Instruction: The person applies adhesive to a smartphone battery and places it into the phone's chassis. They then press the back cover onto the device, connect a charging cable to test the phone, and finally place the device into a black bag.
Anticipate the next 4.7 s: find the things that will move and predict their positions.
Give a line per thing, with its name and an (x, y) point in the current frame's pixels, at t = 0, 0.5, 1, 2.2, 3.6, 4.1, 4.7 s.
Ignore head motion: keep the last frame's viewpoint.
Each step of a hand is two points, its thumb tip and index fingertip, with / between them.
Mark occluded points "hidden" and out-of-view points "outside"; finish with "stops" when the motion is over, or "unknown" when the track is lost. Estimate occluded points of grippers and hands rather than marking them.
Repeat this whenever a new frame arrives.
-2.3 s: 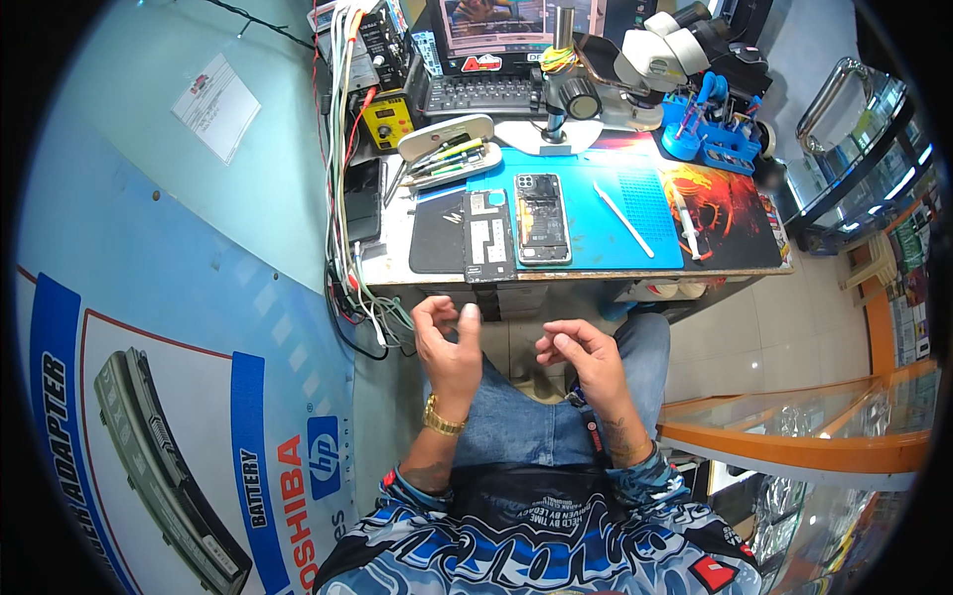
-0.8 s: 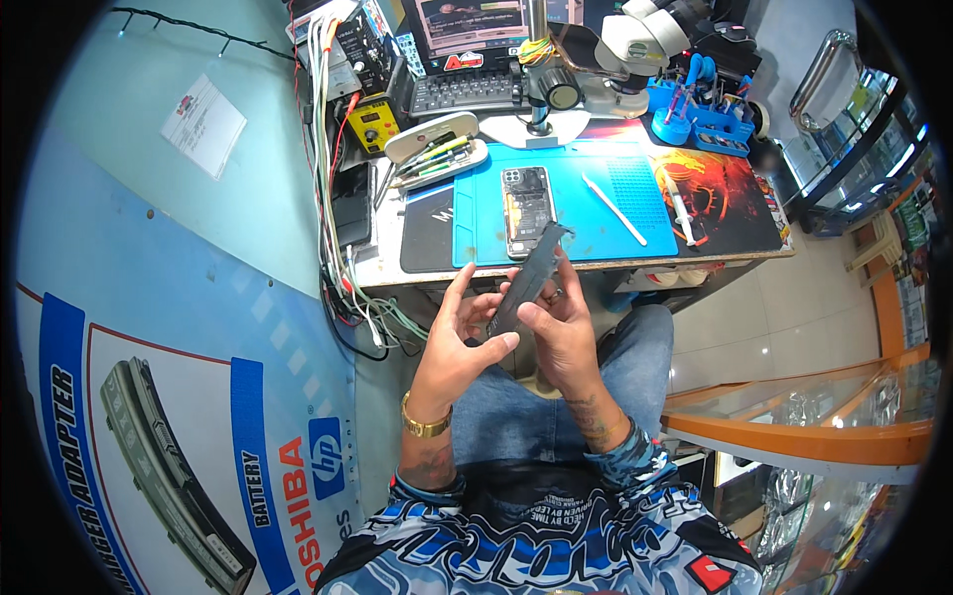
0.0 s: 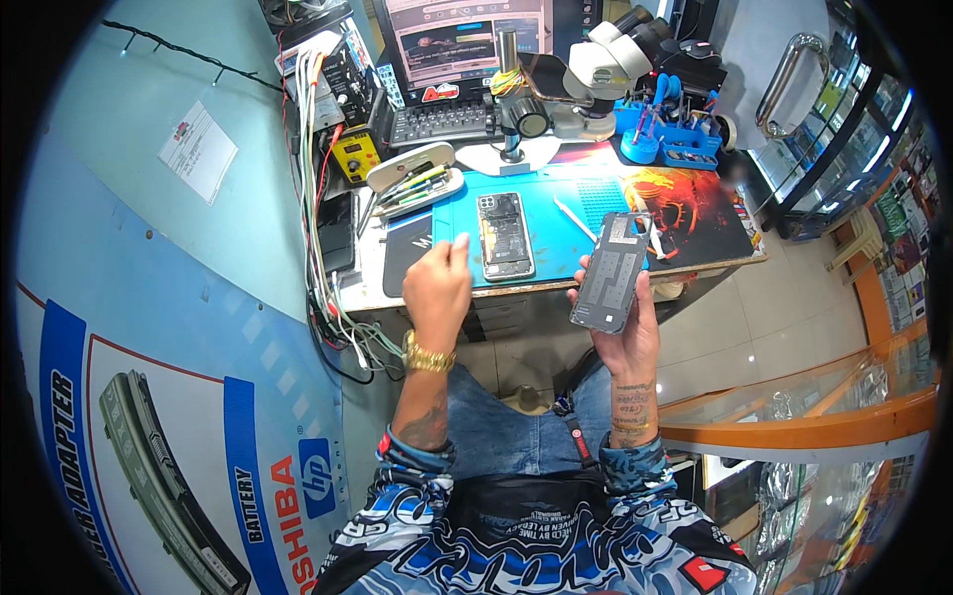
gray phone back cover: (610, 272) (633, 277) (623, 267) (518, 328) (509, 350) (519, 349) (517, 384)
smartphone body: (505, 237) (509, 233) (508, 253) (511, 328) (509, 348) (518, 348) (516, 381)
left hand: (469, 243)/(452, 261) (523, 233)/(477, 213) (503, 247)/(500, 238) (482, 331)/(529, 307) (498, 346)/(513, 329) (514, 374)/(523, 363) (479, 344)/(487, 341)
right hand: (649, 274)/(608, 252) (643, 289)/(638, 258) (598, 315)/(630, 266) unknown

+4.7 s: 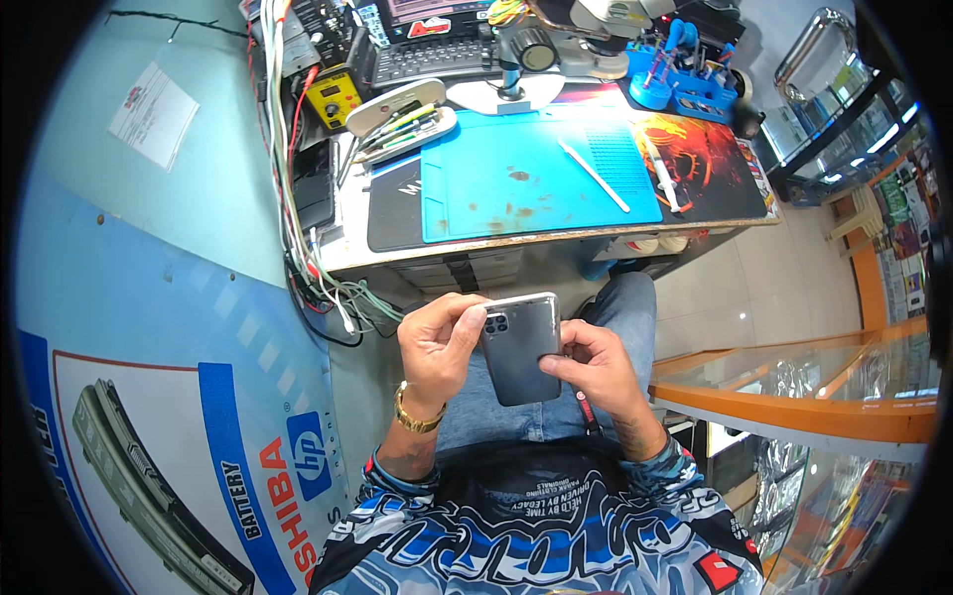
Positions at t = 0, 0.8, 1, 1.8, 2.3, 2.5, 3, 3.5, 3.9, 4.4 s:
gray phone back cover: (521, 348) (524, 274) (510, 260) (505, 310) (499, 322) (499, 317) (498, 306) (498, 295) (509, 292) (510, 291)
smartphone body: (521, 348) (528, 276) (510, 260) (505, 310) (499, 318) (508, 343) (525, 343) (498, 295) (509, 292) (507, 292)
left hand: (478, 306)/(487, 302) (505, 311)/(515, 273) (511, 311)/(507, 267) (456, 261)/(457, 232) (465, 316)/(463, 297) (475, 396)/(469, 368) (484, 401)/(480, 395) (500, 307)/(490, 283) (523, 310)/(525, 305) (527, 320)/(527, 309)
right hand: (542, 361)/(549, 356) (572, 288)/(563, 275) (544, 319)/(546, 294) (541, 357)/(548, 355) (552, 352)/(551, 332) (572, 337)/(570, 321) (595, 330)/(592, 315) (543, 336)/(544, 325) (540, 332)/(551, 306) (525, 353)/(535, 310)

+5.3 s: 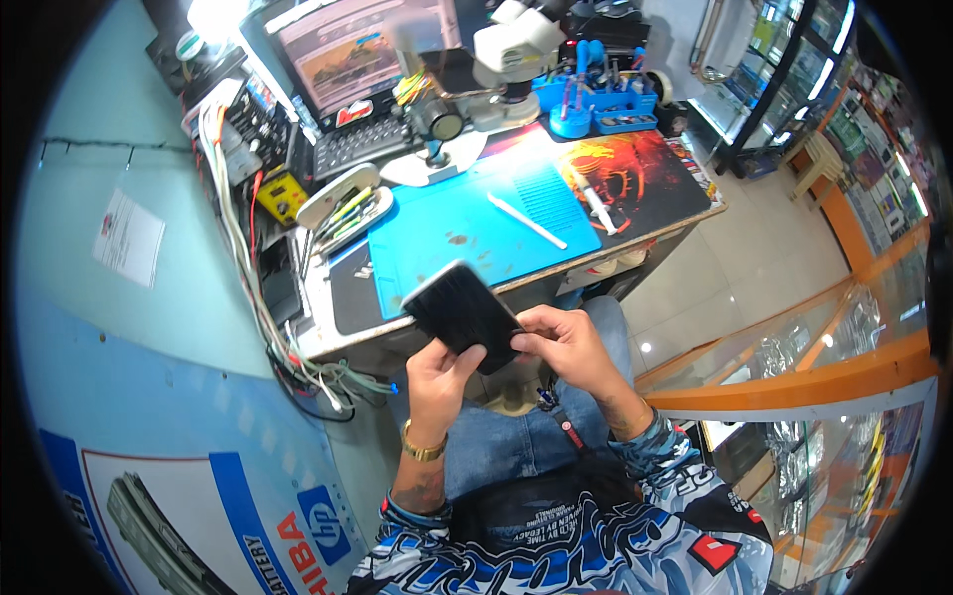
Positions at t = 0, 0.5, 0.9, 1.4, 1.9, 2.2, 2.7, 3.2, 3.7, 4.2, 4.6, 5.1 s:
gray phone back cover: (469, 342) (471, 339) (485, 339) (472, 348) (475, 351) (468, 358) (453, 379) (462, 404) (475, 405) (469, 405) (463, 372) (451, 324)
smartphone body: (465, 317) (471, 339) (485, 339) (472, 348) (478, 351) (468, 358) (453, 379) (462, 404) (475, 405) (469, 405) (463, 372) (455, 323)
left hand: (467, 346)/(477, 331) (470, 311)/(452, 270) (487, 314)/(468, 275) (461, 323)/(447, 293) (472, 319)/(463, 286) (468, 340)/(450, 302) (458, 364)/(439, 323) (456, 379)/(449, 339) (468, 384)/(463, 351) (456, 378)/(446, 344) (466, 352)/(405, 304) (444, 312)/(450, 279)
right hand: (516, 340)/(509, 328) (550, 220)/(543, 198) (679, 99)/(682, 105) (674, 98)/(679, 107) (707, 119)/(712, 124) (574, 178)/(569, 171) (475, 332)/(451, 249) (481, 349)/(457, 267) (489, 355)/(469, 291) (477, 341)/(465, 302) (452, 338)/(447, 295) (680, 106)/(669, 117)

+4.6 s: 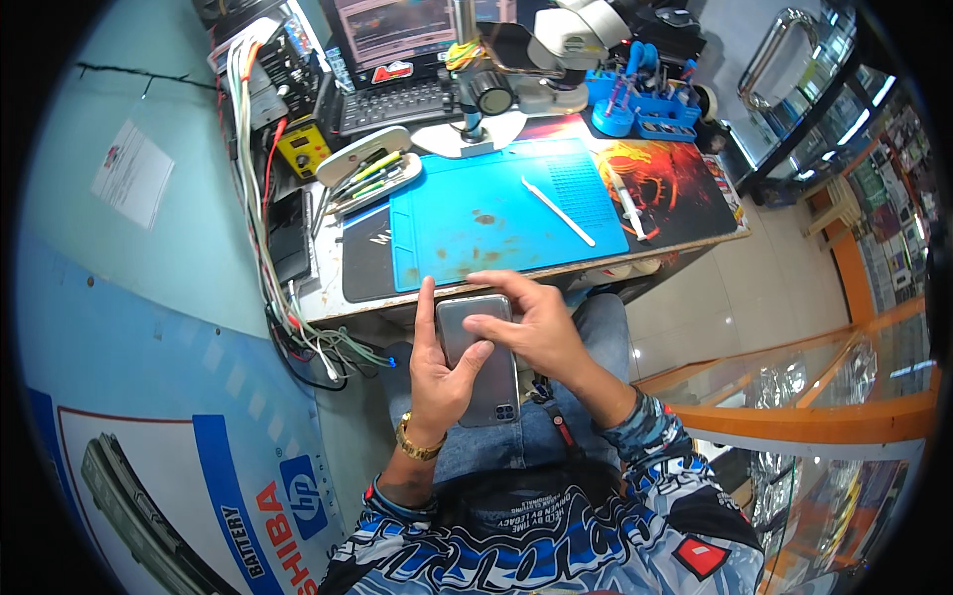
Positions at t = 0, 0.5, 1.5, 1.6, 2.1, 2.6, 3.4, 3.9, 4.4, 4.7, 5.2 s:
gray phone back cover: (478, 360) (471, 307) (460, 291) (452, 292) (464, 308) (462, 327) (465, 361) (457, 323) (434, 269) (448, 258) (450, 255)
smartphone body: (478, 360) (475, 307) (463, 292) (455, 293) (468, 307) (462, 327) (468, 360) (457, 323) (434, 269) (451, 258) (453, 255)
left hand: (485, 339)/(428, 279) (468, 294)/(476, 260) (450, 280)/(453, 235) (445, 276)/(448, 237) (467, 290)/(452, 244) (474, 311)/(437, 259) (464, 333)/(470, 279) (429, 294)/(431, 266) (456, 286)/(456, 270) (445, 283)/(464, 276) (445, 277)/(462, 274)
right hand: (473, 322)/(474, 276) (731, 131)/(718, 139) (716, 123)/(722, 130) (724, 132)/(726, 140) (731, 140)/(734, 145) (500, 312)/(466, 240) (481, 349)/(458, 261) (488, 319)/(488, 261) (506, 311)/(498, 317) (658, 190)/(639, 196) (724, 134)/(718, 139)

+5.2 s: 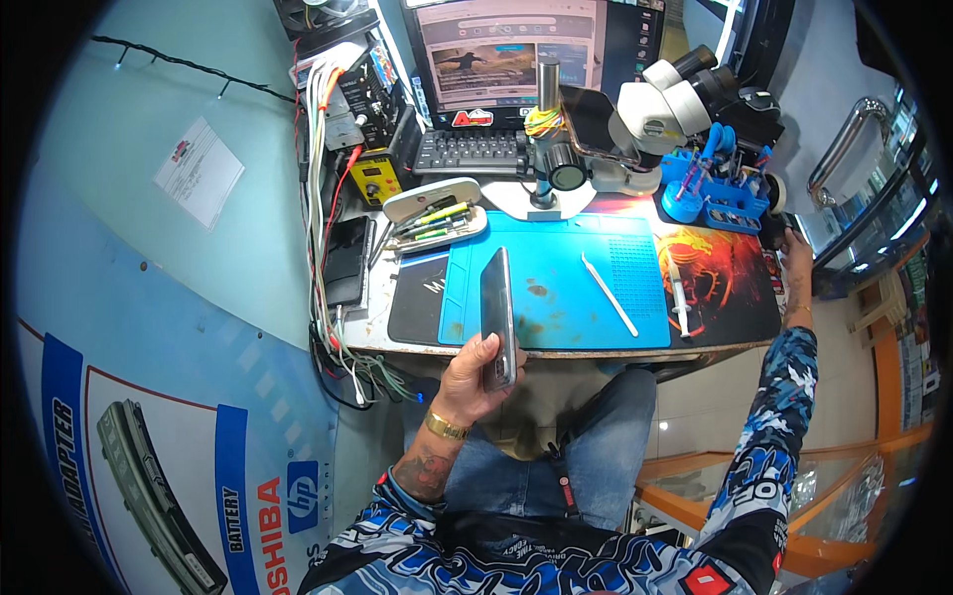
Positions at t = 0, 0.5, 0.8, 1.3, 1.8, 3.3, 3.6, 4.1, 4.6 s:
gray phone back cover: (497, 318) (486, 325) (470, 335) (460, 336) (461, 353) (452, 383) (455, 371) (457, 348) (530, 383)
smartphone body: (500, 318) (489, 327) (472, 336) (463, 338) (461, 353) (452, 383) (455, 371) (457, 348) (530, 383)
left hand: (488, 339)/(505, 338) (475, 341)/(482, 350) (459, 350)/(473, 348) (446, 358)/(464, 352) (463, 373)/(478, 353) (447, 420)/(477, 405) (459, 405)/(485, 399) (488, 358)/(480, 339) (519, 364)/(517, 304)
right hand: (790, 225)/(784, 229) (778, 208)/(779, 212) (780, 216)/(778, 226) (785, 228)/(785, 231) (610, 309)/(605, 305) (496, 454)/(490, 351) (491, 423)/(497, 353) (510, 378)/(509, 370) (545, 326)/(550, 333)

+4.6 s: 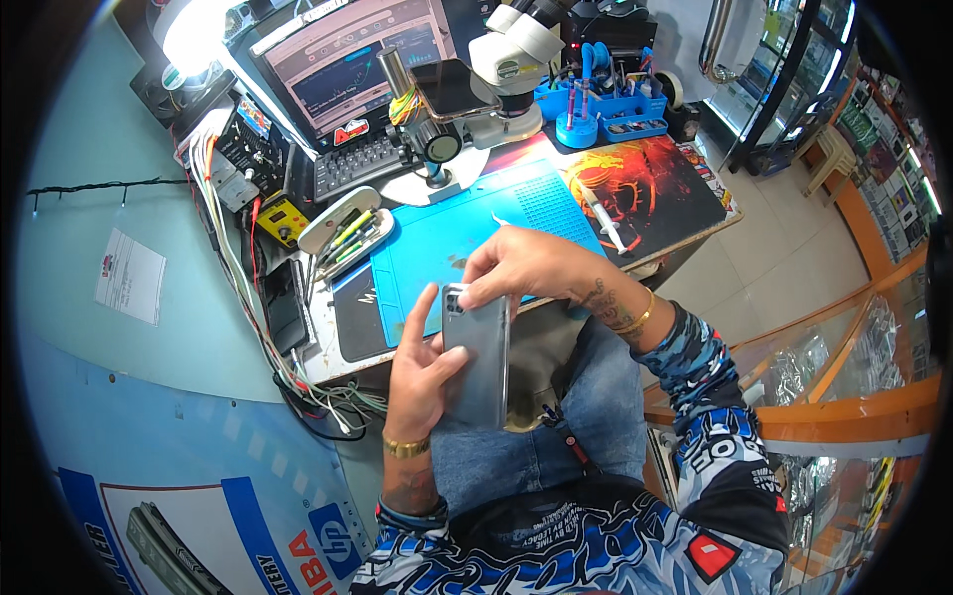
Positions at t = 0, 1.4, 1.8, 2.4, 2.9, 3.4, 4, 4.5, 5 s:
gray phone back cover: (475, 357) (434, 369) (442, 388) (432, 405) (451, 427) (455, 387) (472, 331) (469, 333) (439, 342)
smartphone body: (475, 357) (437, 369) (442, 388) (432, 405) (451, 427) (455, 387) (472, 331) (473, 331) (442, 343)
left hand: (456, 344)/(436, 289) (417, 341)/(414, 304) (443, 362)/(423, 326) (449, 388)/(420, 352) (437, 395)/(429, 359) (438, 363)/(422, 344) (485, 339)/(465, 310) (461, 330)/(469, 300) (429, 342)/(432, 330)
right hand: (462, 298)/(475, 304) (673, 110)/(674, 118) (646, 115)/(643, 112) (448, 364)/(410, 285) (453, 381)/(423, 290) (460, 352)/(447, 299) (637, 151)/(630, 142) (692, 101)/(691, 108) (677, 108)/(678, 115)

